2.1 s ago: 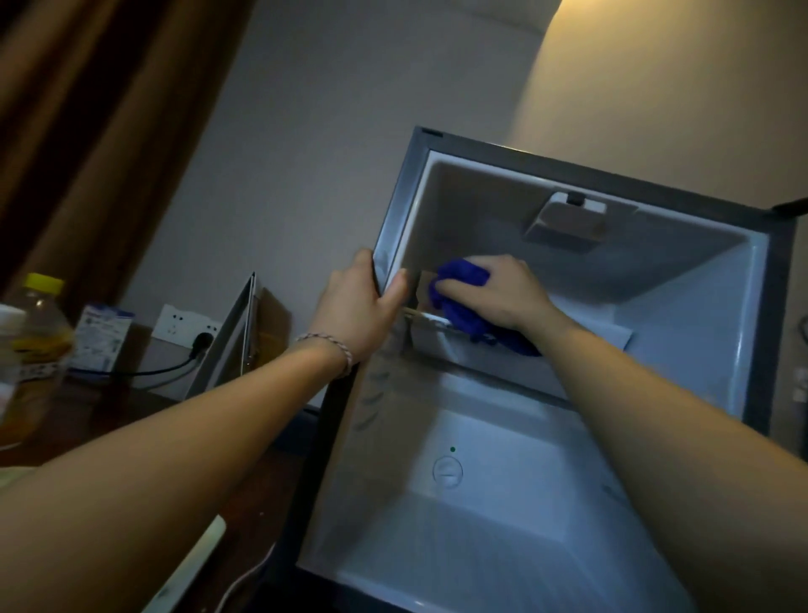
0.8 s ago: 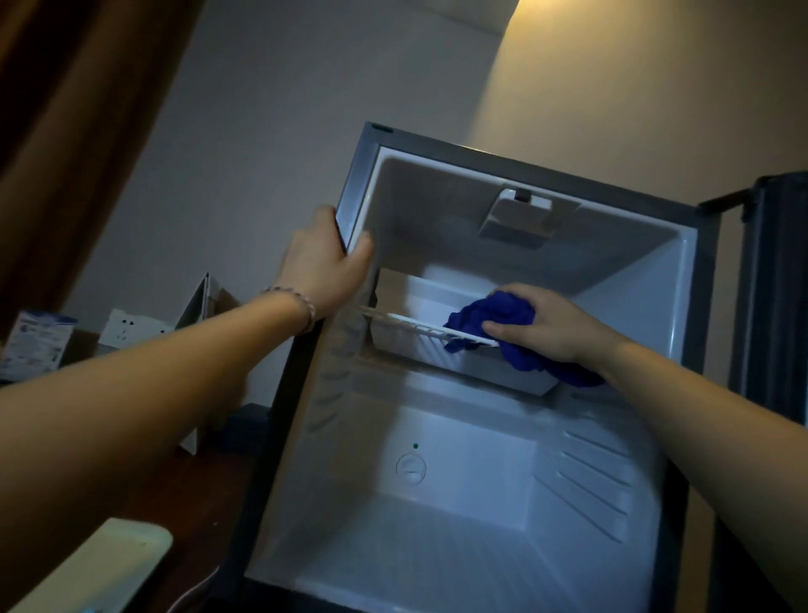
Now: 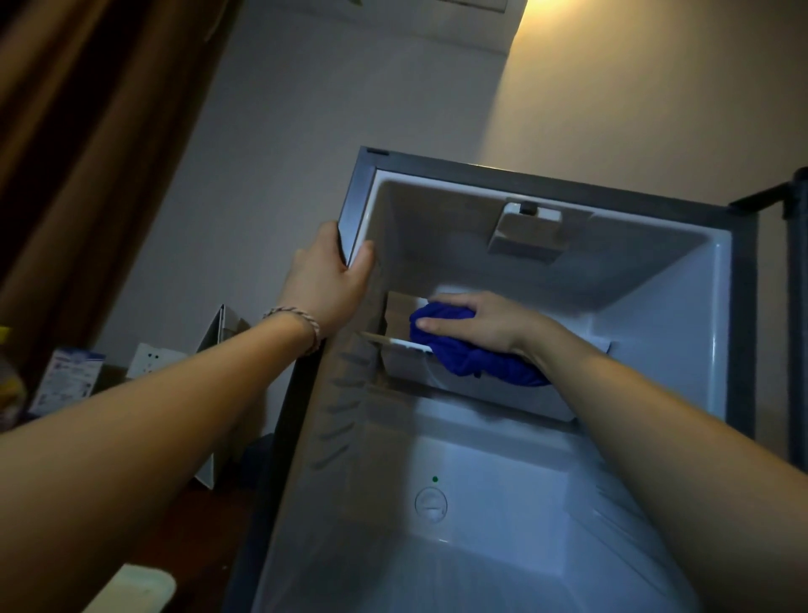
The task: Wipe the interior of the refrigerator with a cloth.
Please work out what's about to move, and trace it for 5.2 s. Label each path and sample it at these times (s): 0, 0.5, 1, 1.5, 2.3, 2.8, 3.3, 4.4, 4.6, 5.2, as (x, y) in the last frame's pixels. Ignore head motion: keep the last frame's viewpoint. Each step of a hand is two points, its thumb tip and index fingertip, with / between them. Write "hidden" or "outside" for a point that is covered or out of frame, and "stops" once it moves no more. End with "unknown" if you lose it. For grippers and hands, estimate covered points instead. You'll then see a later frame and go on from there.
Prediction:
blue cloth: (465, 345) (474, 319) (447, 318) (415, 311) (558, 343) (412, 314) (486, 329) (467, 326) (542, 342) (535, 331)
right hand: (420, 317)/(426, 297) (441, 298)/(461, 265) (412, 318)/(421, 277) (384, 316)/(389, 277) (538, 353)/(542, 319) (387, 320)/(398, 279) (470, 340)/(468, 294) (453, 336)/(449, 294) (522, 350)/(522, 314) (515, 344)/(521, 306)

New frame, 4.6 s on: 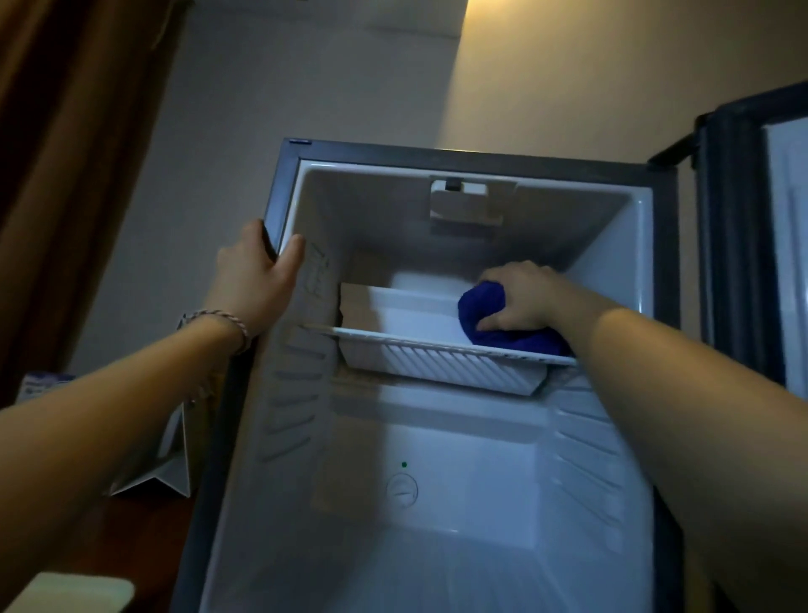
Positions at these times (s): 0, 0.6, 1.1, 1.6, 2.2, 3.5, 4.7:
blue cloth: (495, 319) (481, 308) (480, 417) (434, 570) (501, 580) (571, 567) (541, 516)
mini fridge door: (757, 278) (757, 278) (757, 278) (757, 278) (757, 278) outside outside
left hand: (300, 232)/(278, 253) (298, 235)/(278, 241) (287, 347)/(266, 286) (385, 550)/(374, 555) outside/(504, 508) (642, 548)/(531, 497) (538, 463)/(514, 481)
right hand: (475, 329)/(476, 293) (461, 322)/(467, 284) (432, 434)/(435, 378) (387, 553)/(414, 512) (513, 541)/(531, 551) (802, 449)/outside outside

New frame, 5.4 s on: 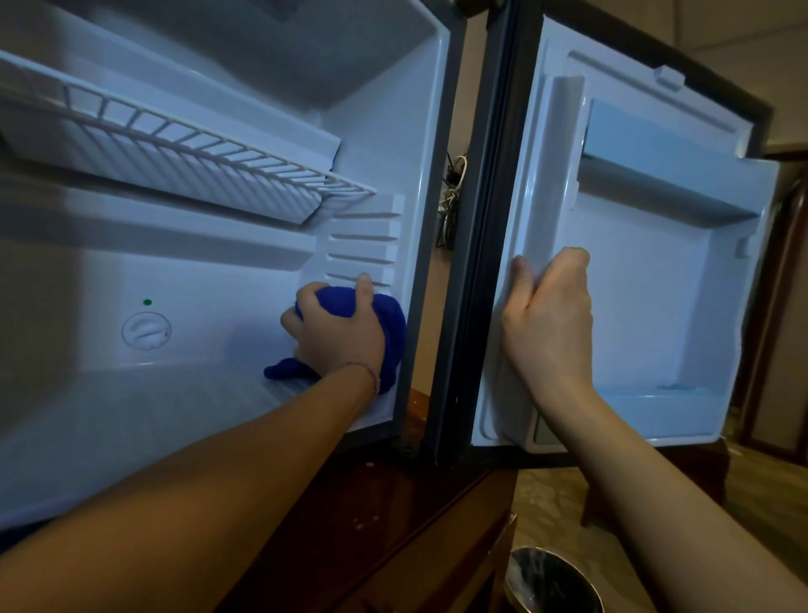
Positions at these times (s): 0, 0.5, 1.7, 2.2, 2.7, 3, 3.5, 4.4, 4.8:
blue cloth: (353, 329) (305, 319) (309, 302) (325, 310) (340, 321) (307, 314) (354, 311) (319, 306) (371, 272)
left hand: (364, 274)/(330, 286) (311, 268)/(272, 294) (340, 265)/(301, 250) (354, 288)/(300, 257) (362, 310)/(321, 263) (329, 293)/(292, 265) (386, 290)/(338, 247) (341, 274)/(302, 254) (407, 248)/(362, 205)

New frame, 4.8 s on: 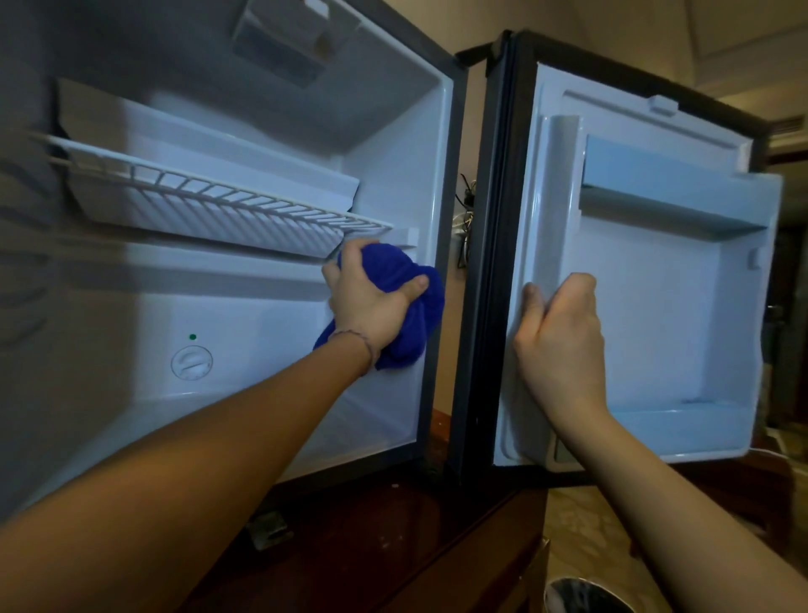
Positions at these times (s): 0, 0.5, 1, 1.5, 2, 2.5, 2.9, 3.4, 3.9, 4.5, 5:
blue cloth: (391, 301) (350, 302) (379, 304) (363, 295) (354, 302) (385, 279) (351, 284) (403, 294) (423, 193) (379, 170) (397, 175)
mini fridge door: (631, 272) (621, 277) (625, 274) (626, 277) (620, 277) (626, 274) (614, 280) (630, 280) (644, 283) (627, 290) (635, 289)
left hand: (424, 277)/(380, 241) (367, 275)/(335, 250) (403, 282)/(362, 246) (382, 265)/(348, 240) (372, 263)/(337, 246) (408, 241)/(357, 223) (369, 242)/(325, 232) (435, 273)/(387, 232) (460, 175)/(412, 122) (403, 135)/(343, 125) (424, 139)/(361, 130)

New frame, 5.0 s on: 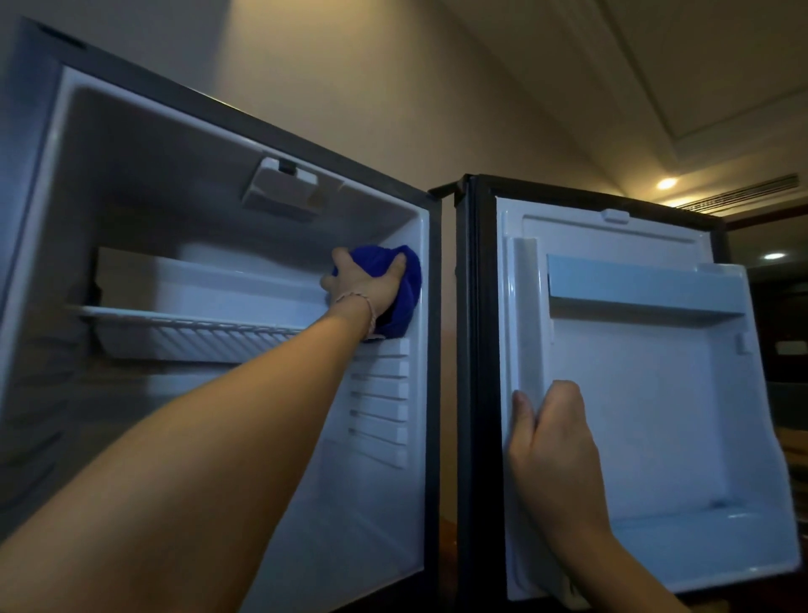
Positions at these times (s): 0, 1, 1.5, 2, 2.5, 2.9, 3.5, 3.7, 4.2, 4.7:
blue cloth: (384, 287) (377, 288) (391, 255) (370, 273) (438, 310) (482, 322) (512, 246) (521, 258) (531, 377) (540, 500)
mini fridge door: (622, 392) (618, 394) (624, 394) (625, 392) (633, 388) (629, 383) (649, 385) (644, 385) (635, 378) (627, 373)
left hand: (404, 256)/(349, 251) (401, 255)/(337, 255) (422, 240)/(359, 216) (393, 246)/(333, 241) (481, 288)/(413, 255) (539, 314)/(465, 252) (576, 239)/(512, 173) (576, 256)/(518, 190) (581, 394)/(530, 328) (589, 501)/(527, 446)
right hand: (517, 394)/(531, 416) (518, 393)/(530, 417) (515, 395)/(528, 418) (518, 394)/(529, 419) (518, 440)/(533, 462) (549, 530)/(583, 572) (551, 548)/(586, 564) (591, 525)/(621, 531) (619, 497)/(642, 533) (612, 479)/(598, 505)

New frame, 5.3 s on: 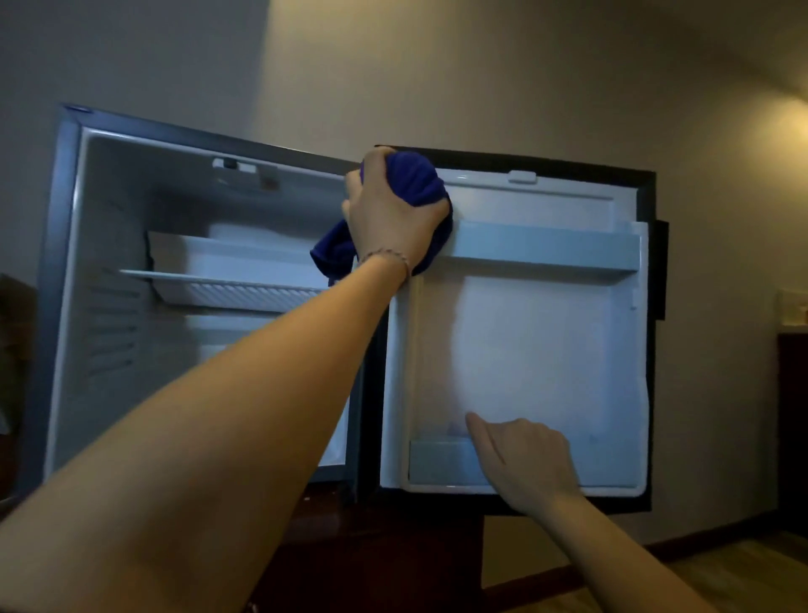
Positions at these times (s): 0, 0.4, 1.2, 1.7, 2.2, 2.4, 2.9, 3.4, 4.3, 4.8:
blue cloth: (401, 212) (395, 374) (386, 170) (370, 227) (352, 381) (334, 330) (363, 191) (354, 358) (367, 181) (351, 385)
mini fridge door: (515, 329) (506, 323) (501, 332) (492, 319) (497, 319) (499, 326) (496, 326) (500, 311) (500, 328) (503, 317)
left hand: (444, 198)/(400, 155) (443, 400)/(398, 344) (422, 141)/(374, 109) (392, 219)/(349, 198) (366, 377)/(339, 354) (345, 301)/(317, 287) (387, 173)/(351, 151) (382, 360)/(345, 332) (395, 154)/(355, 136) (370, 378)/(342, 351)
right hand: (472, 413)/(501, 456) (477, 413)/(489, 444) (479, 406)/(492, 443) (480, 399)/(488, 435) (493, 427)/(480, 415) (479, 417)/(488, 437) (480, 407)/(494, 447) (481, 405)/(506, 447) (482, 405)/(491, 436) (480, 405)/(497, 447)

